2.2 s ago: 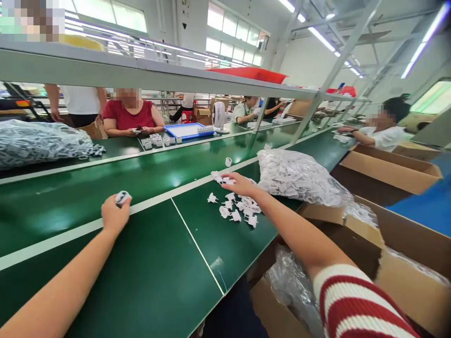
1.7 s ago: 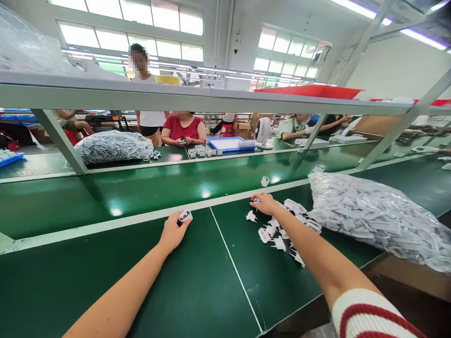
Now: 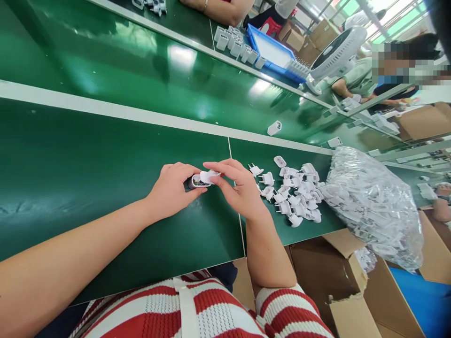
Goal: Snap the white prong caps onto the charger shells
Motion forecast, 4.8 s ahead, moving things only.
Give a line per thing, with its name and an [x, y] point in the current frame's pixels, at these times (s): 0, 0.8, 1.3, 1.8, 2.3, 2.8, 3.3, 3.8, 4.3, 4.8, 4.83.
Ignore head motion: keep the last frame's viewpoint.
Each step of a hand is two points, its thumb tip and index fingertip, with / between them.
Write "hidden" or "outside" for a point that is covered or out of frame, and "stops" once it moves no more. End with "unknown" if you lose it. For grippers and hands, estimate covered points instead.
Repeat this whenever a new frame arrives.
white charger shell: [199, 181] [194, 178] [193, 180] [187, 181] [185, 181] [195, 168] [130, 66] [95, 60] stops
white prong cap: [209, 176] [217, 175] [199, 177] [184, 181] [188, 180] [196, 161] [125, 54] [83, 42] stops
white charger shell: [275, 128] [275, 128] [275, 128] [275, 128] [275, 128] [275, 128] [275, 128] [192, 104] [196, 172] stops
white prong cap: [255, 170] [255, 170] [255, 170] [255, 170] [255, 170] [255, 170] [241, 168] [254, 161] [235, 169] [200, 178] [199, 179]
left hand: [206, 188]/[203, 178] [204, 192]/[196, 172] [203, 187]/[197, 179] [203, 187]/[193, 183] [202, 187]/[196, 183] [198, 169]/[193, 159] [138, 81]/[123, 72] [207, 108]/[200, 107] [206, 187]/[201, 172] [205, 186]/[201, 178] [205, 186]/[202, 178]
right hand: [214, 176]/[204, 166] [220, 167]/[219, 157] [211, 172]/[206, 164] [204, 176]/[193, 169] [206, 175]/[193, 173] [225, 173]/[233, 152] [234, 167]/[228, 155] [239, 149]/[237, 151] [227, 164]/[223, 156] [209, 173]/[203, 170] [209, 173]/[203, 171]

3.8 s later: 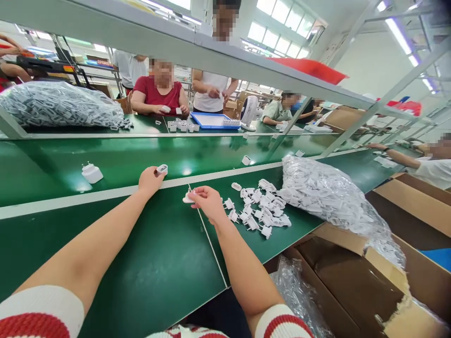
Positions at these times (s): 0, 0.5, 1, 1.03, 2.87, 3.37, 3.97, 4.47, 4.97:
white charger shell: [162, 170] [158, 223] [149, 228] [149, 228] [119, 170] [46, 185] stops
white prong cap: [189, 198] [170, 208] [153, 222] [153, 222] [115, 167] [38, 180] stops
white charger shell: [246, 161] [246, 161] [246, 161] [246, 161] [246, 161] [246, 161] [199, 160] [166, 220] [160, 228]
white prong cap: hidden hidden [201, 206] [201, 206] hidden [196, 201] [192, 201] [192, 194] [174, 212]
left hand: [168, 172]/[164, 172] [173, 229]/[170, 219] [173, 229]/[172, 223] [173, 229]/[172, 223] [124, 172]/[117, 171] [156, 165]/[142, 154] [200, 162]/[195, 158] [175, 220]/[171, 207] [164, 234]/[163, 225]
right hand: [187, 192]/[192, 193] [178, 206]/[178, 201] [172, 217]/[167, 216] [172, 217]/[166, 217] [211, 200]/[206, 195] [198, 209]/[194, 200] [193, 212]/[191, 203] [193, 189]/[188, 192] [173, 208]/[176, 206]

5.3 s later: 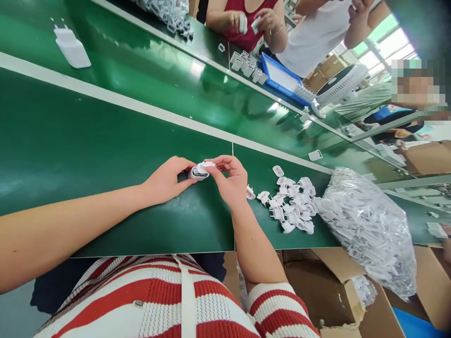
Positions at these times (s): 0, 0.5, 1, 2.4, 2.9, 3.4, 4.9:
white charger shell: [198, 173] [195, 173] [192, 175] [187, 174] [191, 174] [186, 174] [212, 179]
white prong cap: [206, 166] [196, 168] [193, 171] [189, 170] [196, 169] [187, 170] [214, 173]
right hand: [209, 166]/[213, 162] [209, 167]/[203, 166] [208, 171]/[202, 169] [207, 170]/[196, 170] [206, 169]/[202, 168] [200, 172]/[195, 171] [199, 172]/[207, 154]

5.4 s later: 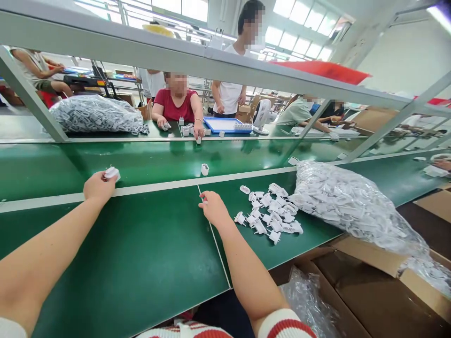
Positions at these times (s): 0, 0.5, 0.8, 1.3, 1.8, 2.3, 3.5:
white charger shell: [113, 175] [103, 173] [103, 173] [103, 173] [103, 173] hidden hidden
white prong cap: [110, 172] [90, 172] [90, 172] [90, 172] [90, 172] hidden hidden
white charger shell: [205, 169] [205, 169] [195, 167] [161, 223] [152, 234] [151, 237] [149, 238]
white prong cap: [204, 197] [195, 206] [199, 201] [184, 208] [162, 223] [156, 230] [151, 235]
left hand: [120, 176]/[112, 176] [192, 174]/[180, 162] [199, 168]/[195, 165] [175, 227]/[175, 212] [168, 238]/[170, 229] [167, 238]/[169, 233] [168, 238]/[168, 237]
right hand: [203, 204]/[199, 200] [195, 209]/[191, 208] [191, 203]/[195, 199] [186, 198]/[180, 200] [170, 223]/[166, 216] [167, 226]/[162, 225] [164, 228]/[162, 230]

